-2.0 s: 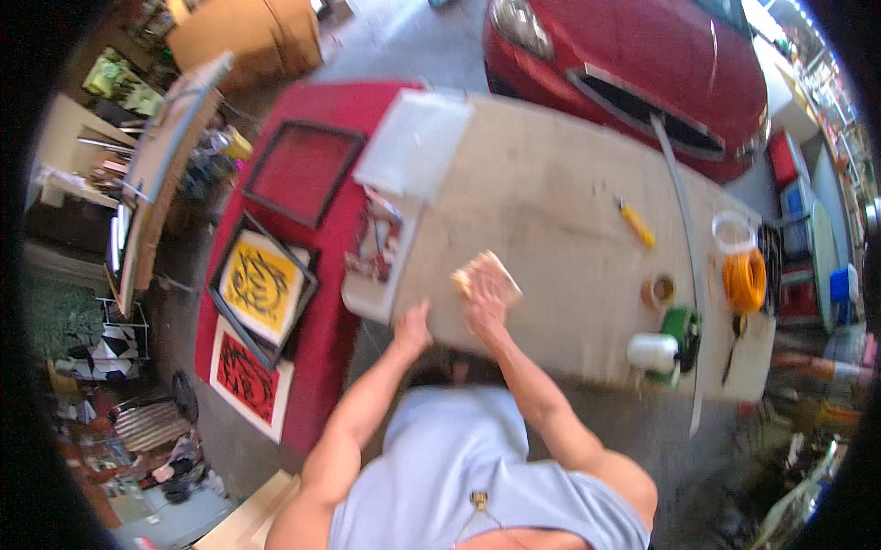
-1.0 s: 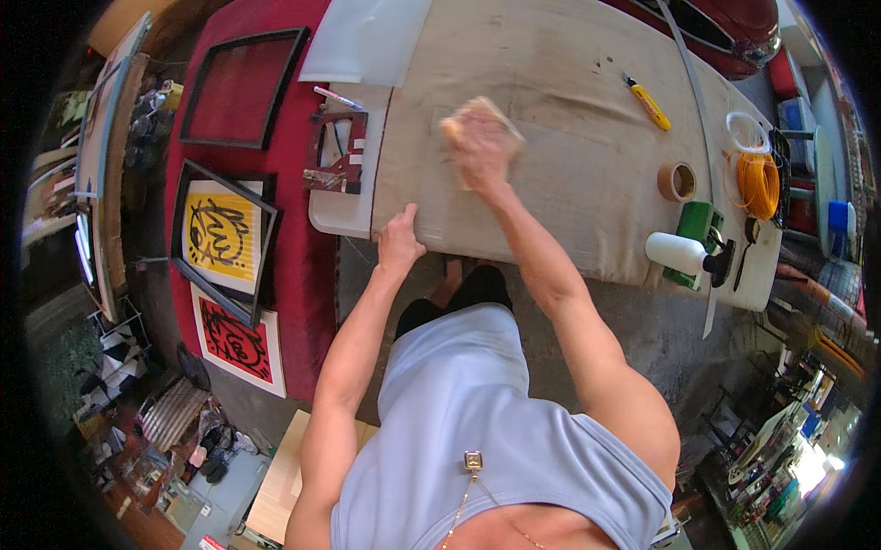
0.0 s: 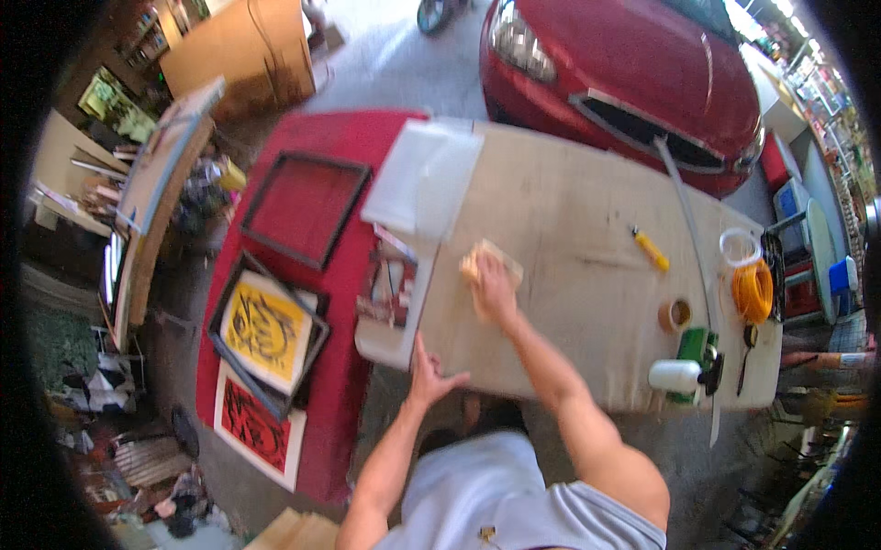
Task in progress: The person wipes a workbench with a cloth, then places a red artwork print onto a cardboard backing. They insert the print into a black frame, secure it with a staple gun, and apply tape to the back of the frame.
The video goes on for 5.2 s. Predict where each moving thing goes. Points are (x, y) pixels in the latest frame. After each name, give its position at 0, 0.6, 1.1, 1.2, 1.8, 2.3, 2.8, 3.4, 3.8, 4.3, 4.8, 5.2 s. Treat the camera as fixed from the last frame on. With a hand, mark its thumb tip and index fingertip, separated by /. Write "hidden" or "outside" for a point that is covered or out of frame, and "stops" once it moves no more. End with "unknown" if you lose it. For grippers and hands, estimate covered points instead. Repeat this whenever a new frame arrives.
pale orange wiping cloth: (491, 274) (512, 350) (494, 340) (496, 342) (492, 304) (560, 300) (609, 317) (581, 303) (475, 279) (517, 299) (571, 329) (582, 353)
left hand: (464, 379)/(416, 334) (456, 328)/(437, 311) (468, 322)/(455, 306) (466, 322)/(453, 306) (464, 322)/(453, 307) (469, 323)/(458, 308) (468, 322)/(457, 307) (460, 322)/(453, 309) (461, 320)/(455, 306) (459, 319)/(454, 304) (457, 318)/(451, 304) (447, 317)/(438, 304)
right hand: (474, 285)/(478, 260) (496, 359)/(510, 337) (479, 350)/(494, 328) (481, 355)/(495, 332) (478, 316)/(492, 292) (540, 288)/(568, 280) (599, 296)/(620, 291) (560, 295)/(580, 280) (464, 290)/(473, 263) (504, 303)/(525, 282) (550, 335)/(574, 316) (552, 353)/(574, 333)

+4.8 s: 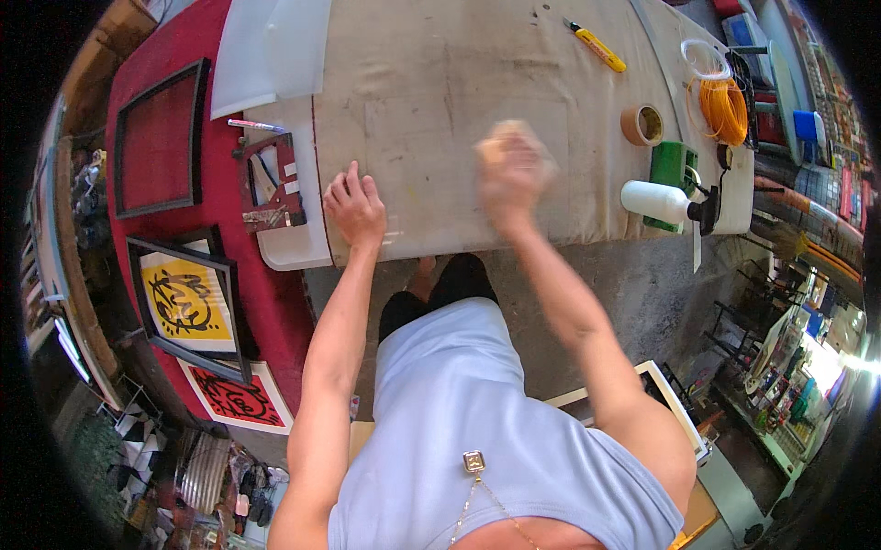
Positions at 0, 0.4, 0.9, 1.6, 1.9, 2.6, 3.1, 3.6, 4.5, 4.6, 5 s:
pale orange wiping cloth: (515, 154) (536, 181) (453, 208) (507, 178) (446, 118) (390, 154) (413, 303) (487, 231) (570, 312) (569, 316) (547, 358)
left hand: (366, 180)/(352, 165) (351, 185)/(336, 173) (347, 181)/(333, 170) (353, 189)/(346, 180) (361, 191)/(351, 180) (359, 190)/(350, 179) (342, 180)/(336, 170) (461, 234)/(461, 216) (570, 322)/(566, 284) (569, 321)/(564, 292) (552, 359)/(549, 338)
right hand: (489, 166)/(514, 137) (497, 187)/(520, 158) (433, 229)/(442, 194) (476, 189)/(490, 160) (423, 132)/(437, 101) (372, 161)/(373, 142) (405, 282)/(400, 287) (523, 227)/(511, 197) (573, 303)/(572, 286) (583, 309)/(583, 297) (606, 358)/(595, 339)

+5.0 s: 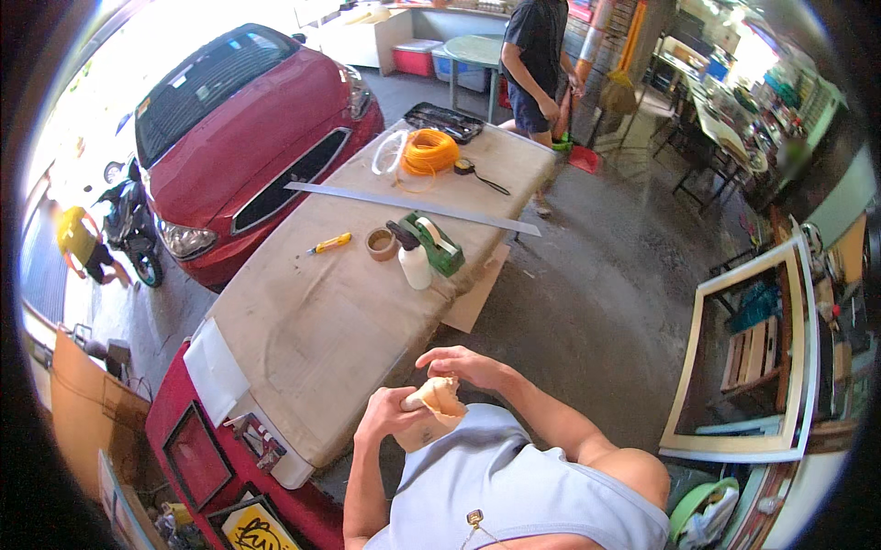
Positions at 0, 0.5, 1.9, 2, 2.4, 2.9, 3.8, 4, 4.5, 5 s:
pale orange wiping cloth: (431, 411) (443, 462) (376, 377) (356, 370) (369, 364) (298, 373) (337, 331) (338, 344) (375, 334) (363, 383)
left hand: (429, 408)/(420, 400) (447, 459)/(431, 447) (375, 392)/(361, 385) (356, 396)/(337, 397) (326, 428)/(300, 419) (331, 436)/(303, 423) (329, 437)/(303, 426) (330, 436)/(302, 422) (329, 455)/(299, 420) (325, 454)/(297, 419)
right hand: (435, 371)/(423, 371) (468, 441)/(471, 438) (382, 359)/(378, 332) (367, 348)/(367, 320) (339, 359)/(365, 335) (294, 401)/(278, 379) (337, 371)/(316, 348) (337, 372)/(319, 347) (374, 356)/(351, 337) (365, 403)/(343, 382)

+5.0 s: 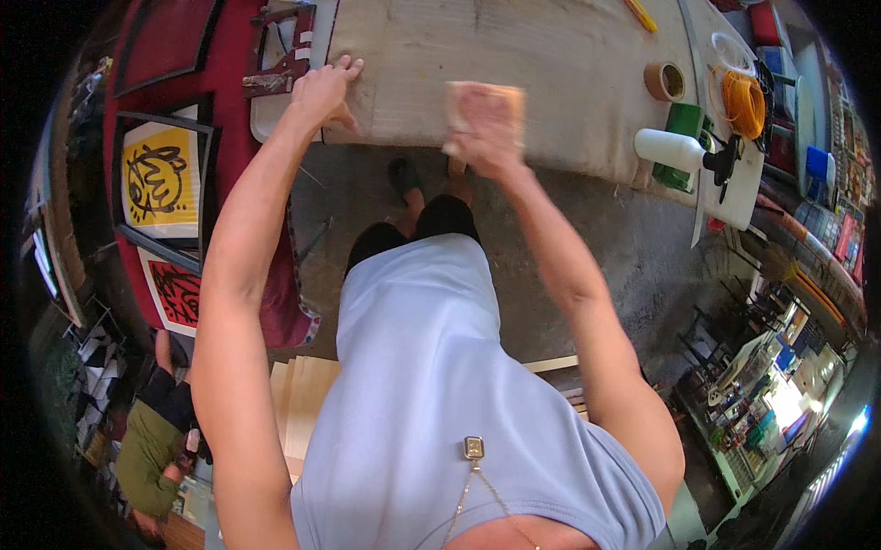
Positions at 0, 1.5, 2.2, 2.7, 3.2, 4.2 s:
pale orange wiping cloth: (486, 118) (578, 55) (415, 81) (430, 125) (564, 152) (444, 11)
left hand: (344, 129)/(360, 60) (370, 115)/(357, 72) (348, 101)/(361, 65) (358, 85)/(357, 61) (360, 85)/(348, 68) (387, 86)/(366, 69)
right hand: (457, 133)/(469, 91) (548, 33)/(580, 22) (387, 108)/(374, 78) (403, 147)/(400, 115) (545, 143)/(566, 126) (418, 32)/outside

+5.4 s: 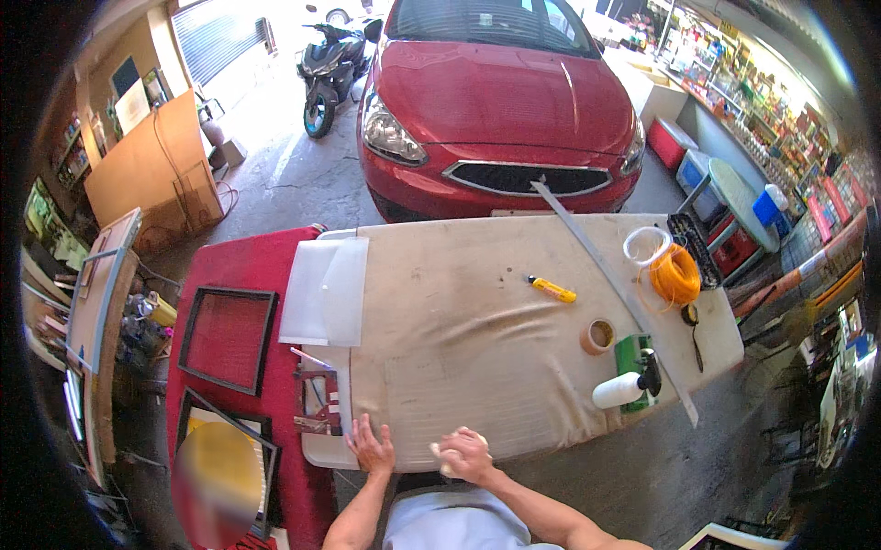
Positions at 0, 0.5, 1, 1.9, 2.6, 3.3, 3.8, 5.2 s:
pale orange wiping cloth: (460, 451) (516, 423) (513, 355) (426, 385) (497, 423) (405, 456) (520, 398) (413, 462)
left hand: (387, 427)/(367, 416) (389, 426)/(366, 414) (393, 424)/(370, 413) (391, 421)/(375, 410) (388, 419)/(374, 408) (367, 416)/(366, 407) (379, 425)/(370, 415) (369, 426)/(357, 416)
right hand: (440, 461)/(439, 454) (498, 431)/(502, 404) (492, 350)/(503, 327) (425, 390)/(418, 365) (486, 426)/(487, 404) (385, 451)/(384, 442) (515, 387)/(529, 371) (405, 478)/(398, 460)

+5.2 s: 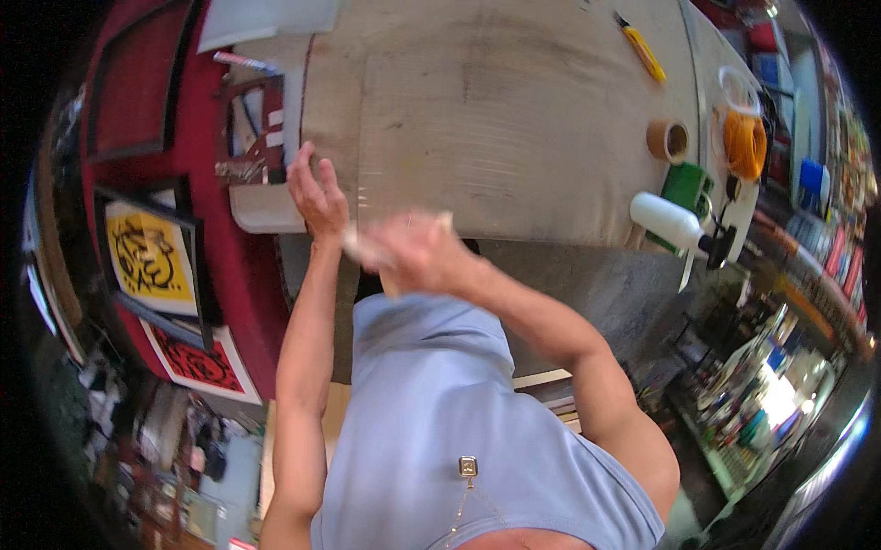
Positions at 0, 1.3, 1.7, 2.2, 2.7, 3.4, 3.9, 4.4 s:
pale orange wiping cloth: (399, 247) (569, 322) (638, 218) outside outside stops
red artwork print with white border: (197, 357) (197, 357) (197, 357) (197, 357) (197, 357) (193, 357) (193, 362) (204, 376)
left hand: (328, 161)/(310, 144) (388, 134)/(348, 106) (557, 232)/(536, 167) (357, 317)/(344, 307) (329, 335)/(343, 340) (249, 367)/(252, 368) (242, 379)/(250, 373) (240, 391)/(247, 370)
right hand: (377, 257)/(370, 228) (585, 315)/(581, 301) (675, 195)/(634, 157) (624, 15)/outside (395, 262)/(390, 252) (253, 314)/(238, 294) (251, 316)/(247, 294) (243, 334)/(253, 330)

